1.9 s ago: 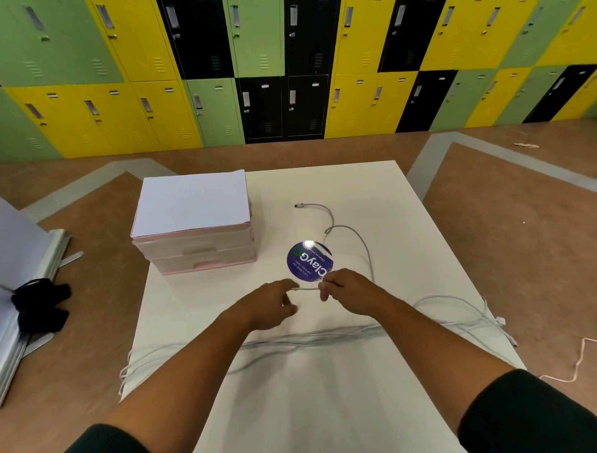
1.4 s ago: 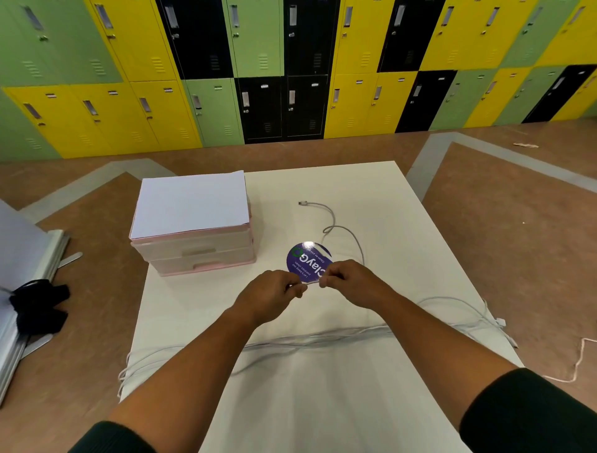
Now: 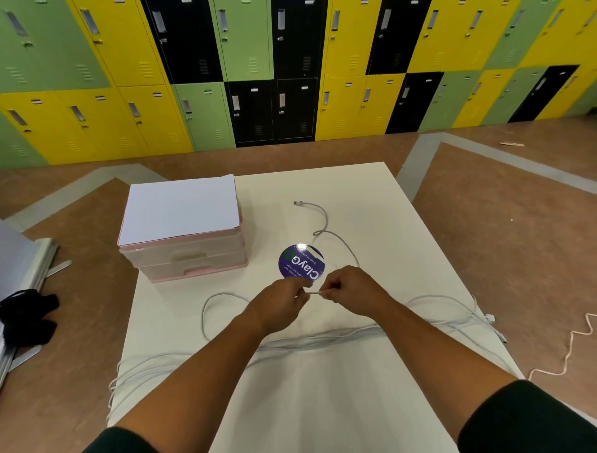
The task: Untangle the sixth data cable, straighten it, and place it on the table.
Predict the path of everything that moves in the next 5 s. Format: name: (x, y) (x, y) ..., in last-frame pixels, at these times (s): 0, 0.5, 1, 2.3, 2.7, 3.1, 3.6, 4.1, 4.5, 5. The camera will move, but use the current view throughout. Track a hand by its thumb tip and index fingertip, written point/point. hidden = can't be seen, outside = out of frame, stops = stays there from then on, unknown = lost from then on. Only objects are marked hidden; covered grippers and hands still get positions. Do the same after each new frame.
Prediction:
single grey data cable: (314, 293) (317, 280) (319, 277) (293, 279) (303, 274) (302, 268) (306, 265) (307, 250) (321, 259) (334, 279)
left hand: (307, 291)/(310, 286) (295, 277)/(296, 283) (310, 282)/(311, 291) (295, 284)/(296, 274) (323, 264)/(327, 266) (312, 261)/(314, 267) (321, 260)/(322, 267) (310, 250)/(313, 251) (316, 257)/(323, 257) (334, 276)/(333, 283)
right hand: (323, 294)/(324, 298) (338, 280)/(334, 287) (333, 276)/(335, 279) (343, 276)/(342, 279) (330, 264)/(329, 267) (346, 260)/(347, 267) (337, 258)/(338, 263) (371, 246)/(389, 263) (398, 266)/(402, 275) (443, 298)/(431, 293)

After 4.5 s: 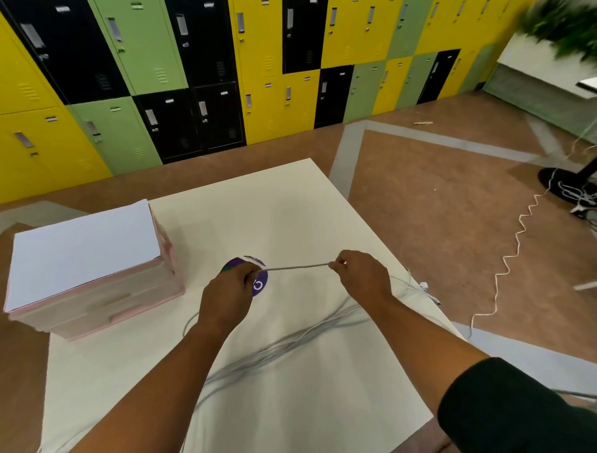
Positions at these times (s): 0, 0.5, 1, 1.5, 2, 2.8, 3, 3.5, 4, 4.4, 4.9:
single grey data cable: (257, 270) (275, 287) (297, 313) (292, 318) (273, 319) (238, 339) (241, 347) (227, 372) hidden hidden hidden
left hand: (250, 269)/(258, 268) (273, 285)/(274, 291) (298, 310)/(298, 315) (299, 315)/(297, 318) (262, 321)/(264, 326) (197, 357)/(200, 369) (176, 368)/(170, 382) (94, 402)/(32, 445) (48, 447)/(73, 416) (131, 432)/(125, 400) (115, 424)/(120, 417)
right hand: (333, 260)/(338, 267) (379, 279)/(369, 277) (417, 284)/(405, 283) (355, 286)/(346, 277) (313, 297)/(309, 303) (276, 319)/(278, 326) (275, 331)/(275, 337) (248, 361)/(249, 367) (233, 371)/(232, 376) (180, 423)/(172, 388) (168, 412)/(170, 403)

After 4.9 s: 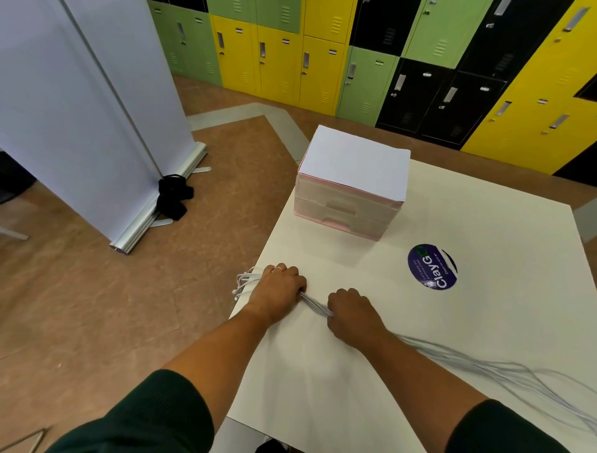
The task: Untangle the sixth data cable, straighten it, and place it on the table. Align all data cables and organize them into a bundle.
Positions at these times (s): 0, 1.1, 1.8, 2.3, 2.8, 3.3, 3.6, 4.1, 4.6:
bundle of grey data cables: (396, 338) (389, 296) (408, 352) (399, 352) (391, 340) (392, 340) (393, 340) (401, 348) (402, 345)
left hand: (301, 289)/(302, 287) (305, 241)/(308, 241) (338, 241)/(343, 259) (364, 249)/(377, 262) (355, 240)/(367, 239) (346, 234)/(359, 235) (347, 237)/(360, 232) (374, 249)/(385, 252) (374, 231)/(392, 244)
right hand: (332, 313)/(334, 308) (388, 296)/(394, 303) (386, 287)/(381, 289) (372, 238)/(368, 231) (356, 241)/(355, 236) (356, 262)/(357, 257) (361, 265)/(365, 269) (379, 224)/(372, 234) (381, 230)/(378, 229)

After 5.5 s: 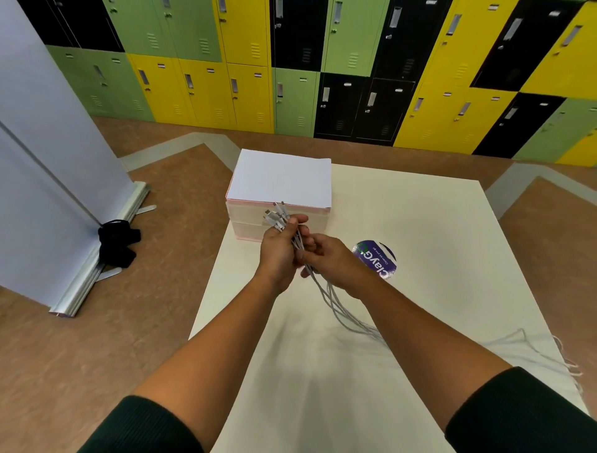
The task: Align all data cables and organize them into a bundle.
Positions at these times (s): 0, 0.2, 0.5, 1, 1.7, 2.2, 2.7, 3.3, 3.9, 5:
bundle of grey data cables: (359, 327) (359, 328) (357, 317) (360, 320) (359, 302) (356, 297) (359, 294) (354, 281) (371, 273) (345, 241)
left hand: (293, 220)/(306, 222) (284, 214)/(296, 222) (276, 205)/(288, 213) (267, 205)/(281, 216) (254, 204)/(270, 216) (226, 198)/(241, 209) (196, 177)/(212, 192) (333, 224)/(336, 247) (343, 241)/(339, 255) (271, 171)/(284, 191)
right hand: (296, 250)/(295, 248) (298, 249)/(298, 257) (293, 248)/(304, 274) (307, 264)/(315, 292) (324, 287)/(326, 300) (340, 291)/(353, 307) (360, 297)/(374, 316) (345, 277)/(355, 294) (341, 260)/(353, 270) (416, 311)/(427, 329)

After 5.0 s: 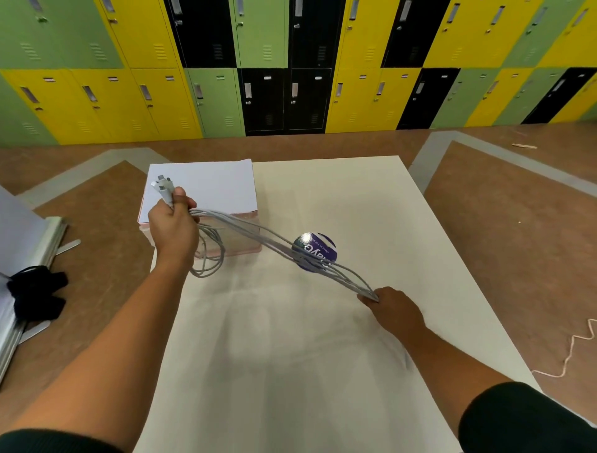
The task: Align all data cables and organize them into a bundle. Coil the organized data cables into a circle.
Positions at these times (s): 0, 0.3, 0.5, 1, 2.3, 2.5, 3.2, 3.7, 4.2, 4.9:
bundle of grey data cables: (275, 243) (278, 242) (280, 245) (283, 253) (314, 217) (328, 232) (318, 250) (333, 259) (349, 252) (368, 231)
left hand: (176, 186)/(196, 205) (192, 189)/(211, 209) (196, 192)/(212, 212) (203, 207)/(217, 223) (278, 151)/(287, 180) (281, 178)/(291, 204) (297, 142)/(298, 168) (262, 144)/(274, 161) (253, 166)/(256, 173) (326, 165)/(320, 215)
right hand: (359, 293)/(372, 307) (363, 300)/(377, 314) (370, 299)/(386, 315) (389, 310)/(390, 311) (294, 239)/(318, 257) (316, 252)/(340, 268) (315, 190)/(314, 186) (284, 198)/(289, 223) (304, 196)/(318, 219) (309, 195)/(320, 213)

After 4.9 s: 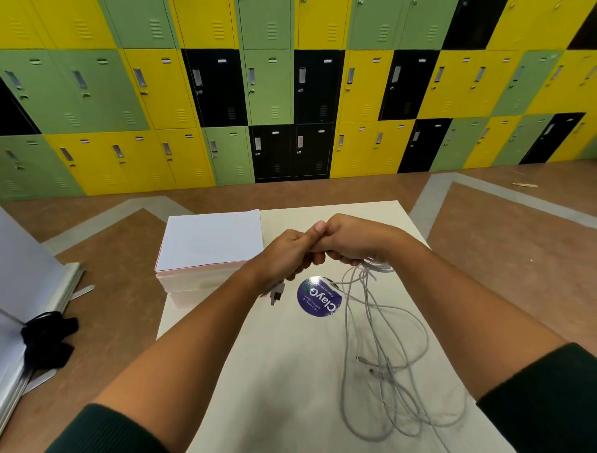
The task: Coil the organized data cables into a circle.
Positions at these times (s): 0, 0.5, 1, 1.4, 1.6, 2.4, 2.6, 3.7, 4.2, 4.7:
bundle of grey data cables: (364, 278) (352, 286) (354, 287) (331, 284) (323, 280) (334, 254) (322, 265) (325, 312) (316, 312) (311, 284)
left hand: (323, 220)/(320, 263) (288, 219)/(279, 246) (282, 214)/(280, 238) (237, 159)/(248, 181) (216, 140)/(234, 156) (274, 114)/(285, 142) (271, 118)/(283, 143) (261, 213)/(272, 226) (241, 200)/(257, 209) (242, 201)/(262, 193)
right hand: (309, 245)/(320, 262) (309, 240)/(329, 257) (313, 230)/(330, 247) (309, 251)/(316, 268) (305, 262)/(315, 282) (308, 170)/(306, 185) (300, 203)/(305, 225) (282, 270)/(288, 293) (287, 292)/(298, 312) (304, 280)/(317, 299)

